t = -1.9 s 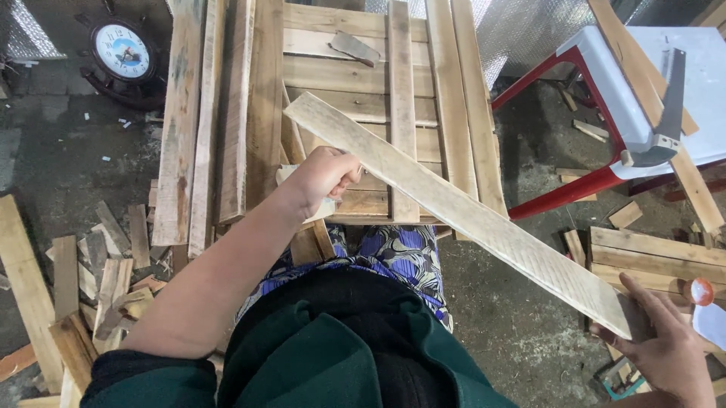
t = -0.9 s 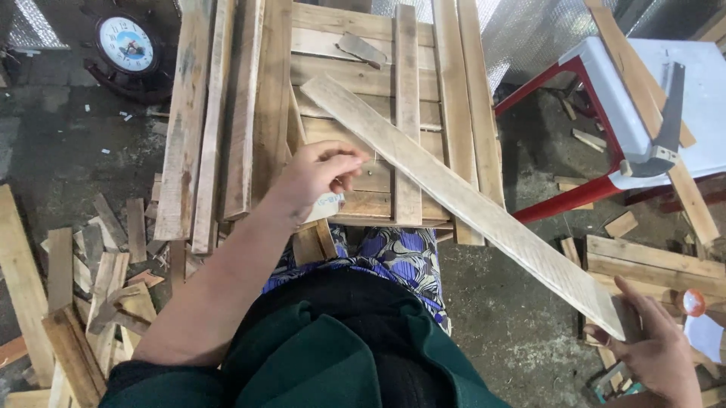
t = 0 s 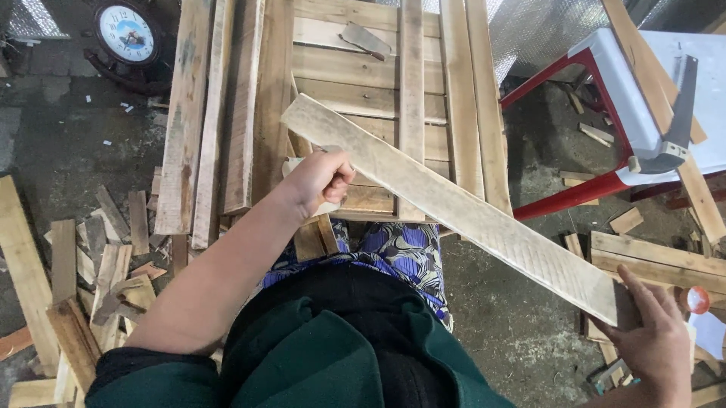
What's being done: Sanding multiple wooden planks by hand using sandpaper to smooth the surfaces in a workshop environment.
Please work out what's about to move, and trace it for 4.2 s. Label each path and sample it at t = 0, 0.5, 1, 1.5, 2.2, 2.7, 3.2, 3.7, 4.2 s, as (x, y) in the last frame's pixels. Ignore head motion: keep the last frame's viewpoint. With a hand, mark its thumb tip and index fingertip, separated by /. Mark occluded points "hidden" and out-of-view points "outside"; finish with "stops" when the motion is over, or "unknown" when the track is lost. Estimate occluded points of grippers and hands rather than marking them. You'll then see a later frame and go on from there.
long pale wooden plank: (451, 207) (456, 207) (462, 196) (451, 198) (446, 204) (444, 217) (479, 197) (461, 196) (460, 202)
square sandpaper sheet with printed back: (311, 188) (311, 188) (311, 188) (311, 188) (311, 188) (311, 188) (311, 188) (311, 188) (332, 182)
left hand: (347, 171)/(344, 174) (322, 221)/(322, 222) (107, 289)/(84, 284) (347, 165)/(355, 161) (342, 172)/(345, 169) (329, 190)/(318, 192) (159, 215)/(143, 216) (332, 230)/(339, 199) (323, 202)/(323, 180)
right hand: (599, 325)/(624, 270) (604, 318)/(631, 270) (598, 317)/(627, 272) (597, 324)/(624, 272) (593, 323)/(618, 268) (595, 321)/(619, 270) (605, 312)/(635, 268) (588, 306)/(614, 258) (582, 292)/(607, 254)

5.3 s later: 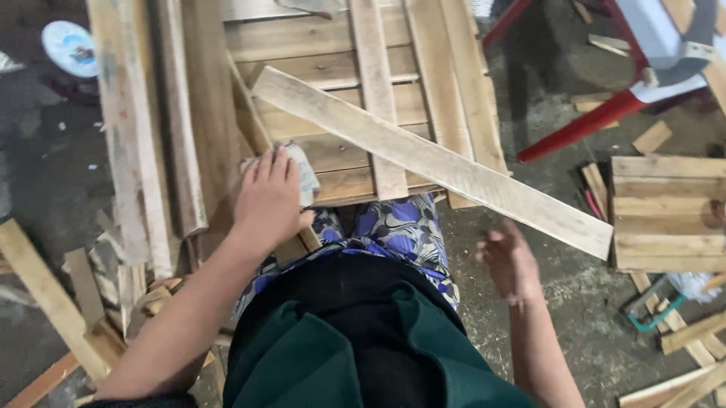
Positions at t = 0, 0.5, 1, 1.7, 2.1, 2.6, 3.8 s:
long pale wooden plank: (429, 160) (454, 173) (480, 194) (481, 193) (485, 192) (487, 200) (482, 199)
square sandpaper sheet with printed back: (284, 177) (281, 171) (390, 170) (322, 97) (334, 118) (328, 113) (313, 105)
left hand: (307, 214)/(289, 163) (297, 194)/(287, 163) (409, 171)/(416, 147) (328, 106)/(322, 96) (341, 142)/(330, 109) (325, 134)/(327, 111) (325, 129)/(308, 105)
right hand: (510, 226)/(503, 220) (611, 232)/(579, 202) (598, 287)/(625, 209) (587, 283)/(615, 225) (598, 275)/(614, 218) (580, 283)/(606, 223) (599, 273)/(604, 226)

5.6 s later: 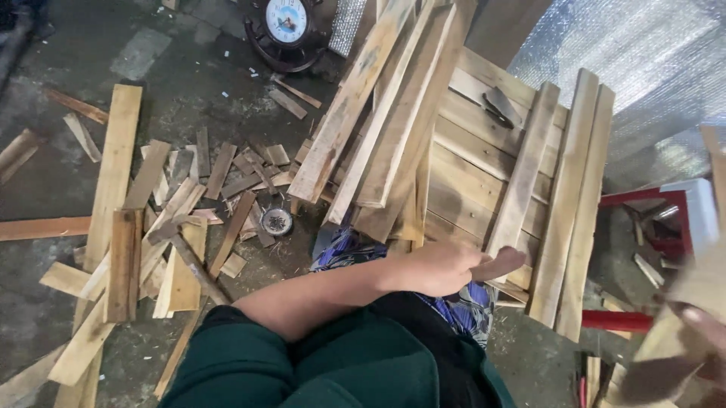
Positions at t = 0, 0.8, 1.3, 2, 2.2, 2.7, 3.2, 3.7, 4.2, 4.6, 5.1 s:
long pale wooden plank: (686, 329) (560, 241) (521, 253) (596, 329) (591, 333) (592, 338) (592, 329) (562, 337) (561, 343) (550, 341) (571, 314)
square sandpaper sheet with printed back: (495, 265) (474, 242) (531, 263) (546, 277) (465, 191) (581, 317) (460, 179) (561, 293) (447, 199) (540, 282) (488, 206)
left hand: (471, 272)/(486, 268) (469, 252)/(482, 242) (523, 283)/(553, 272) (539, 282)/(561, 266) (473, 196)/(465, 190) (570, 325)/(597, 312) (446, 189)/(449, 169) (552, 296)/(559, 291) (445, 206)/(443, 198) (535, 282)/(541, 283) (489, 209)/(485, 213)
right hand: (662, 336)/(666, 313) (589, 336)/(584, 346) (631, 367)/(617, 357) outside outside outside outside outside outside outside outside

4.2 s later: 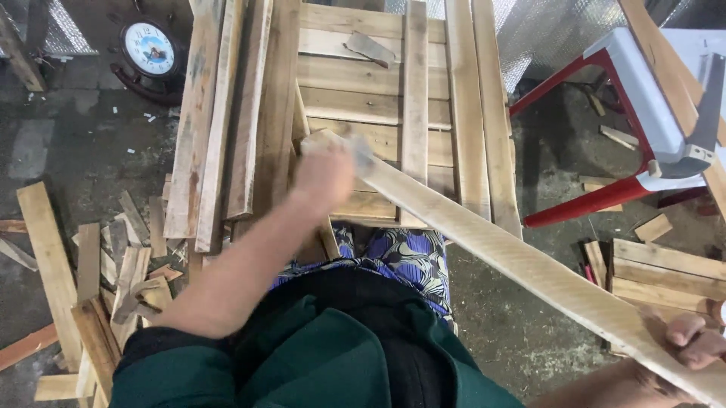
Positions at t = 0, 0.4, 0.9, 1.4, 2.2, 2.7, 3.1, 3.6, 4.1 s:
long pale wooden plank: (499, 252) (501, 252) (502, 220) (517, 204) (533, 211) (573, 119) (515, 103) (501, 114) (501, 114)
square sandpaper sheet with printed back: (340, 155) (439, 204) (378, 147) (365, 112) (378, 156) (369, 235) (355, 252) (248, 254) (153, 243)
left hand: (339, 163)/(338, 156) (435, 207)/(440, 206) (378, 150)/(379, 155) (355, 126)/(365, 99) (372, 169)/(371, 149) (336, 249)/(366, 237) (332, 263)/(357, 257) (235, 288)/(245, 280) (174, 271)/(163, 264)
right hand: (683, 382)/(698, 363) (725, 375)/outside (724, 338)/outside (718, 303)/(715, 279) (720, 285)/(690, 256) (623, 201)/(610, 186) (558, 195)/(518, 171) (370, 209)/(358, 193) (250, 154)/(276, 118)

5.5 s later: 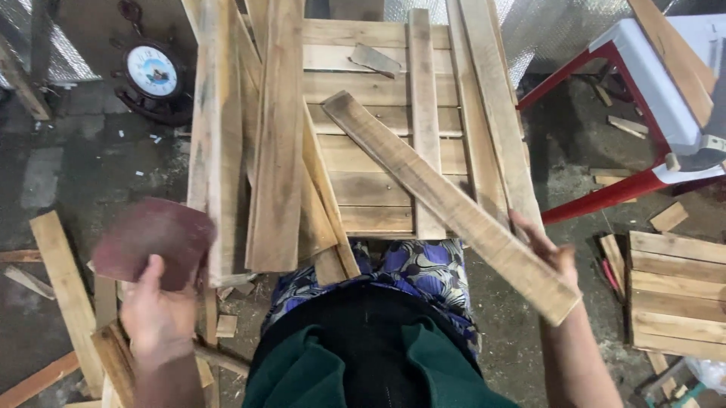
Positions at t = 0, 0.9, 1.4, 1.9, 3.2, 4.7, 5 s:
square sandpaper sheet with printed back: (153, 244) (150, 191) (437, 172) (386, 150) (450, 190) (409, 162) (394, 159)
shorter brown plank with dark end: (448, 206) (482, 181) (527, 216) (543, 223) (528, 221) (528, 227) (534, 230)
left hand: (172, 270)/(157, 261) (176, 222)/(176, 222) (440, 183)/(460, 171) (398, 165)/(399, 140) (475, 221)/(483, 194) (404, 178)/(401, 152) (392, 185)/(391, 155)
right hand: (538, 242)/(511, 217) (612, 241)/(594, 206) (666, 279)/(666, 233) (665, 284)/(659, 239) (667, 292)/(668, 248) (649, 297)/(666, 252) (649, 304)/(669, 260)

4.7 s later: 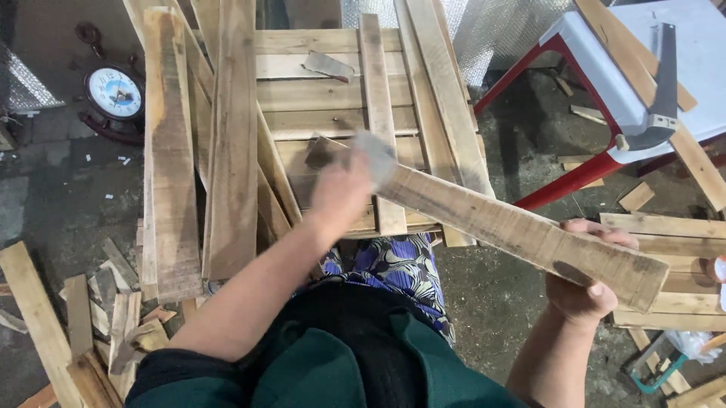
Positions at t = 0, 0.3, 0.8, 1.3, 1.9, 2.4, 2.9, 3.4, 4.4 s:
square sandpaper sheet with printed back: (365, 161) (351, 158) (346, 146) (442, 203) (405, 191) (320, 178) (404, 216) (308, 175) (366, 198)
shorter brown plank with dark end: (482, 220) (487, 222) (484, 232) (474, 234) (472, 237) (474, 252) (462, 233) (469, 239) (454, 228)
left hand: (362, 177)/(357, 151) (352, 185)/(348, 155) (336, 168)/(346, 148) (408, 220)/(439, 191) (384, 215)/(408, 182) (315, 204)/(317, 173) (371, 240)/(404, 204) (299, 192)/(298, 169) (346, 219)/(370, 196)
right hand: (596, 283)/(610, 237) (596, 290)/(613, 245) (564, 313)/(595, 259) (564, 309)/(589, 266) (573, 308)/(583, 276) (586, 302)/(556, 256) (583, 264)/(575, 227) (576, 265)/(572, 227) (585, 260)/(560, 227)

